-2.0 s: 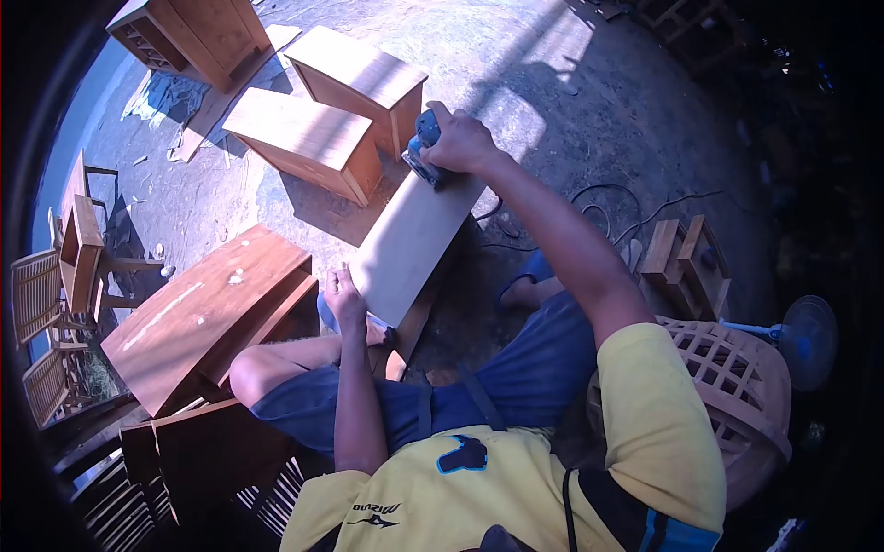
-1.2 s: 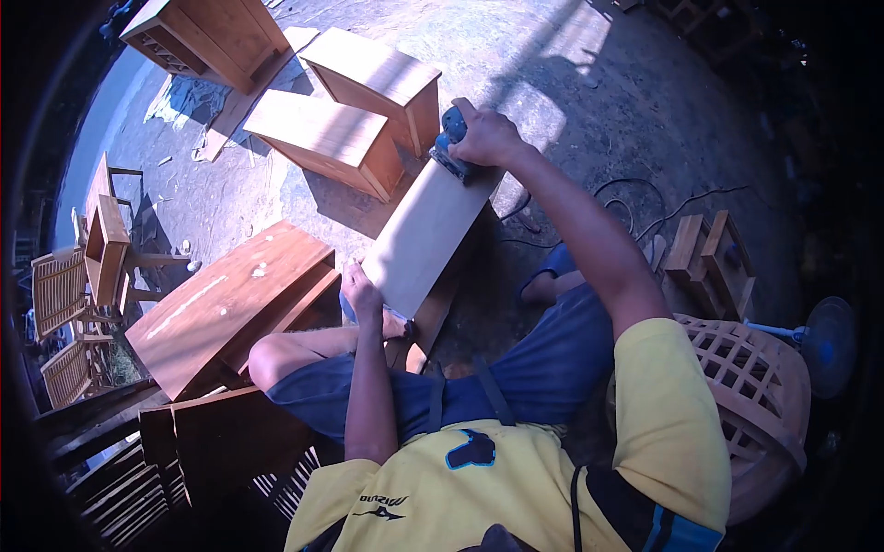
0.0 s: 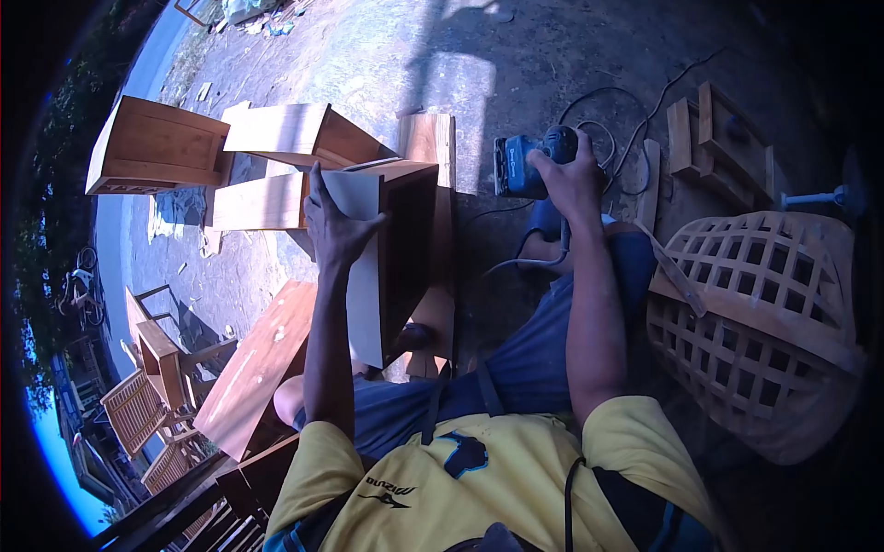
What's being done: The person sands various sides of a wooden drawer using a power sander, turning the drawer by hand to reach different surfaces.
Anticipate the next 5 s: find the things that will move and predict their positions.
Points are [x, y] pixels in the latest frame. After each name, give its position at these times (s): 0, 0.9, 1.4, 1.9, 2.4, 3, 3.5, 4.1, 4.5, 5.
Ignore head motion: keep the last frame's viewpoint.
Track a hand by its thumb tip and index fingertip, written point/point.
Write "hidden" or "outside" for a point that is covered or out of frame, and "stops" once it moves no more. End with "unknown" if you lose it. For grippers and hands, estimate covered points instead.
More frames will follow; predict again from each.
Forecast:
wooden drawer with metal runner: [384, 251] [361, 189] [360, 240] [360, 246] [368, 241] [369, 236] [365, 243] [370, 235] [375, 231] [374, 223]
blue power sander: [532, 163] [513, 175] [357, 316] [300, 329] [322, 330] [311, 334] [311, 346] [320, 334] [352, 339] [331, 332]
left hand: [383, 218]/[318, 164] [387, 242]/[297, 232] [402, 303]/[323, 309] [404, 312]/[344, 288] [406, 304]/[346, 290] [408, 302]/[346, 290] [401, 306]/[354, 284] [408, 308]/[361, 284] [401, 301]/[353, 289] [415, 310]/[375, 283]
right hand: [533, 157]/[570, 136] [513, 167]/[546, 136] [366, 319]/[337, 269] [303, 330]/[270, 299] [324, 329]/[291, 295] [319, 334]/[282, 305] [333, 356]/[289, 339] [329, 338]/[295, 304] [365, 345]/[327, 309] [346, 343]/[311, 306]

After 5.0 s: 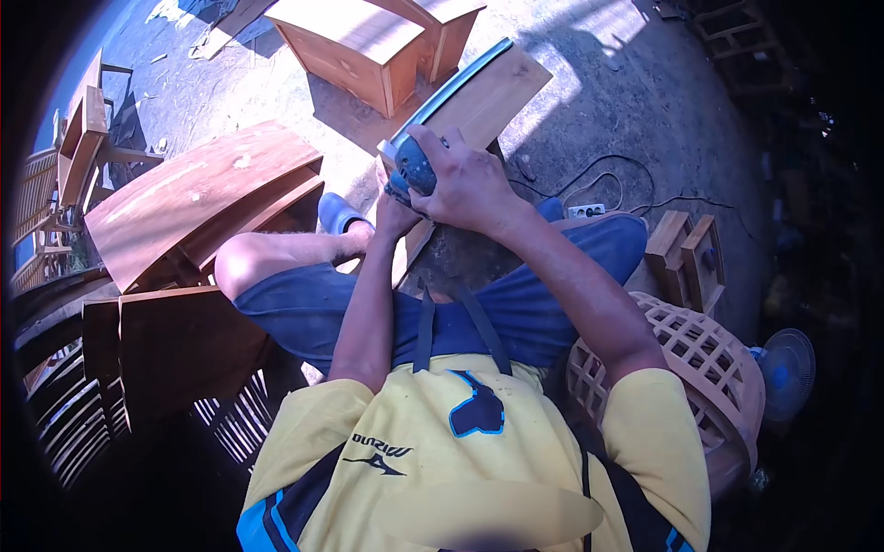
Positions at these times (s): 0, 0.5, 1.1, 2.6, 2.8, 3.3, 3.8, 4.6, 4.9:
blue power sander: [412, 171] [497, 102] [491, 117] [486, 81] [445, 121] [513, 83] [539, 61] [470, 111] [428, 134]
left hand: [443, 213]/[417, 166] [428, 167]/[397, 138] [412, 157]/[397, 145] [409, 149]/[397, 142] [396, 142]/[396, 139] [397, 142]/[396, 137] [395, 146]/[396, 142] [392, 143]/[394, 137] [387, 141]/[394, 137]
right hand: [416, 193]/[416, 131] [499, 107]/[513, 62] [494, 125]/[504, 75] [489, 86]/[493, 40] [453, 129]/[454, 74] [515, 81]/[533, 42] [537, 64]/[547, 27] [475, 113]/[487, 65] [435, 144]/[441, 88]

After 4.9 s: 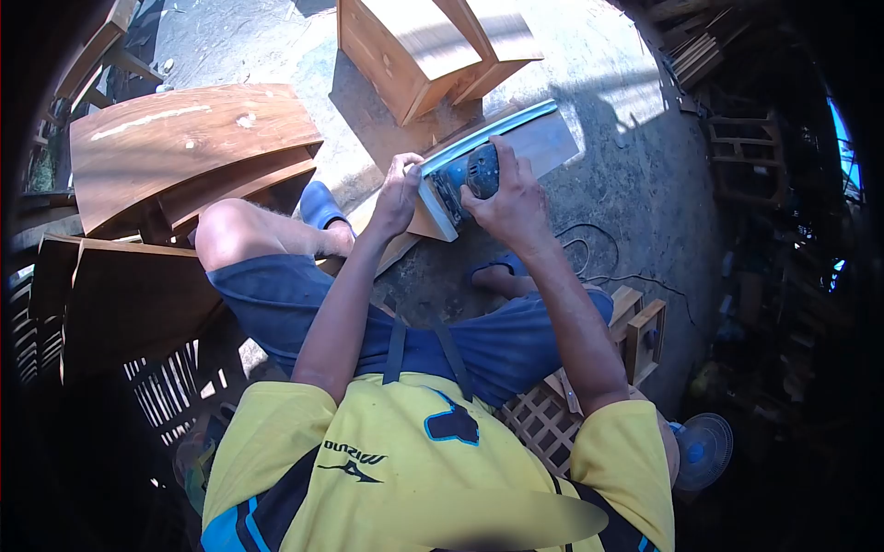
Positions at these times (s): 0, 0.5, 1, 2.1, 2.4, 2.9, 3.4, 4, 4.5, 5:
wooden drawer with metal runner: [490, 166] [491, 167] [490, 167] [496, 163] [494, 164] [500, 168] [505, 177] [503, 181] [503, 182] [509, 178]
blue power sander: [466, 179] [476, 187] [488, 188] [573, 125] [567, 132] [580, 139] [587, 146] [579, 145] [564, 169] [525, 210]
left hand: [416, 165]/[419, 160] [417, 166]/[420, 163] [418, 166]/[420, 161] [414, 165]/[419, 165] [411, 166]/[417, 170] [414, 170]/[418, 168] [430, 180]/[429, 173] stops
right hand: [467, 191]/[495, 140] [478, 198]/[503, 146] [492, 198]/[515, 146] [574, 131]/[586, 91] [568, 140]/[579, 98] [575, 149]/[592, 109] [583, 155]/[606, 125] [583, 144]/[608, 119] [565, 173]/[590, 138] [522, 226]/[544, 178]

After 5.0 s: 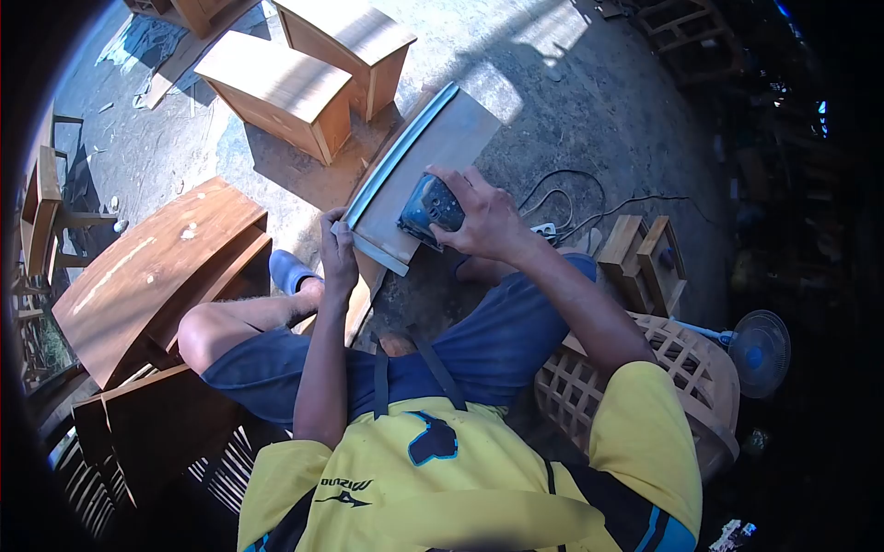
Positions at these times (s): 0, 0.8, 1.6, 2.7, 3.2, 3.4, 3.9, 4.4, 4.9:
wooden drawer with metal runner: [417, 179] [400, 175] [395, 179] [395, 179] [395, 178] [394, 178] [397, 173] [394, 180] [394, 182]
blue power sander: [432, 210] [480, 164] [422, 248] [381, 212] [438, 134] [449, 124] [413, 162] [387, 174] [470, 97]
left hand: [345, 223]/[345, 209] [339, 200]/[343, 178] [336, 200]/[339, 181] [324, 197]/[340, 186] stops
right hand: [439, 227]/[435, 168] [482, 180]/[509, 135] [425, 268]/[445, 219] [393, 216]/[391, 153] [439, 143]/[448, 91] [450, 133]/[453, 80] [415, 175]/[409, 118] [392, 184]/[391, 125] [465, 92]/[483, 53]

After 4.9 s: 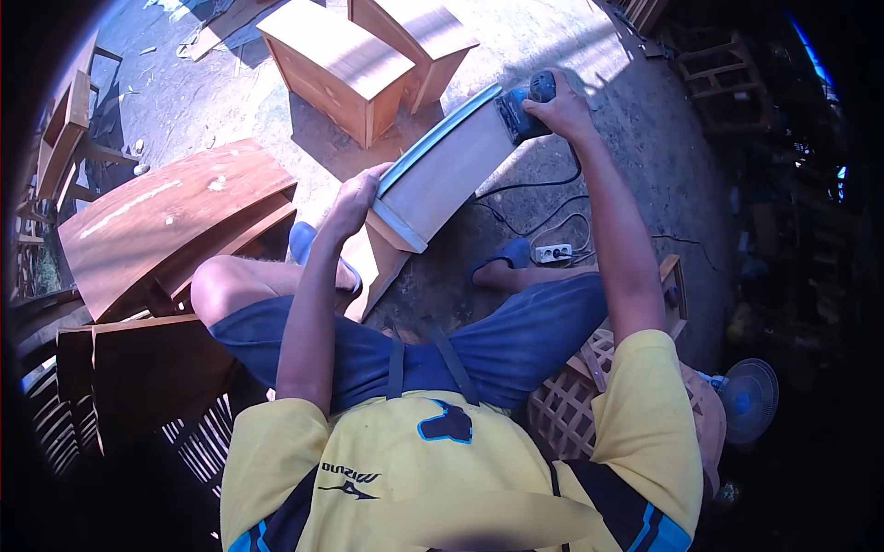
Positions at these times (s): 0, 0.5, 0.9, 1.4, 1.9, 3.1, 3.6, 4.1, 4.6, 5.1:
wooden drawer with metal runner: [445, 171] [448, 169] [452, 164] [457, 171] [405, 160] [427, 162] [427, 170] [432, 162] [434, 162] [440, 160]
blue power sander: [526, 108] [484, 148] [567, 133] [519, 198] [421, 165] [396, 185] [471, 143] [531, 125] [528, 126] [461, 157]
left hand: [374, 169]/[389, 168] [376, 170]/[390, 168] [372, 169]/[383, 164] [398, 203]/[355, 173] [333, 155]/[333, 141] [344, 161]/[345, 150] [368, 168]/[357, 162] [362, 170]/[338, 159] [360, 171]/[349, 161] [370, 173]/[362, 163]
right hand: [524, 102]/[545, 70] [483, 160]/[498, 109] [567, 134]/[597, 113] [532, 218]/[528, 167] [448, 176]/[403, 144] [428, 193]/[378, 166] [471, 146]/[486, 98] [530, 120]/[558, 103] [526, 122]/[555, 104] [457, 167]/[478, 123]

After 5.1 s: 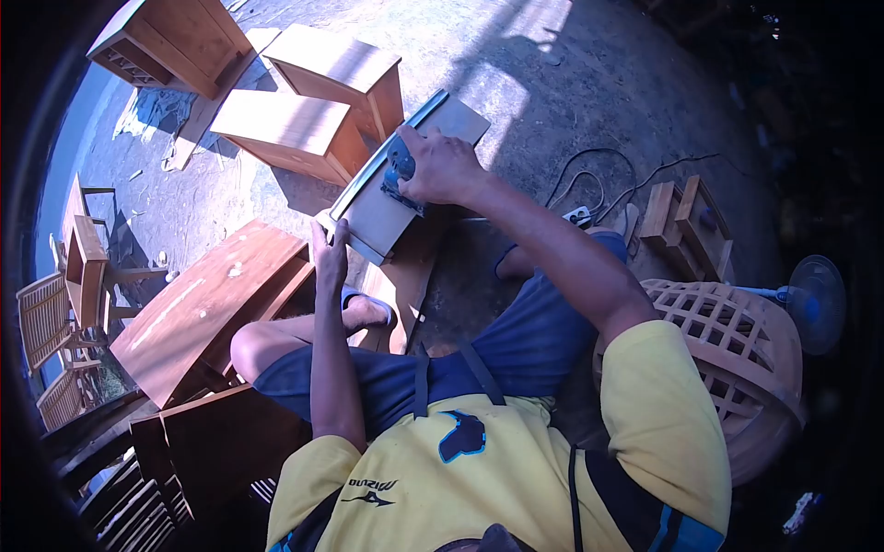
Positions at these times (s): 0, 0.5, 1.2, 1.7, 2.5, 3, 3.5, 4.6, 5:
wooden drawer with metal runner: [401, 182] [395, 189] [398, 192] [384, 188] [396, 178] [390, 178] [405, 202] [442, 153] [409, 188]
blue power sander: [402, 175] [419, 160] [408, 196] [392, 193] [545, 168] [554, 166] [562, 164] [564, 165] [516, 151]
left hand: [342, 220]/[335, 212] [327, 220]/[322, 216] [333, 235]/[332, 218] [341, 225]/[314, 220] [445, 173]/[415, 106] [460, 150]/[434, 83] [394, 182]/[378, 101] [422, 190]/[370, 134] [404, 269]/[328, 237]
right hand: [401, 187]/[405, 138] [421, 161]/[435, 117] [406, 198]/[410, 148] [397, 192]/[403, 143] [551, 161]/[577, 144] [560, 155]/[587, 137] [567, 155]/[591, 144] [568, 157]/[593, 144] [518, 149]/[538, 112]

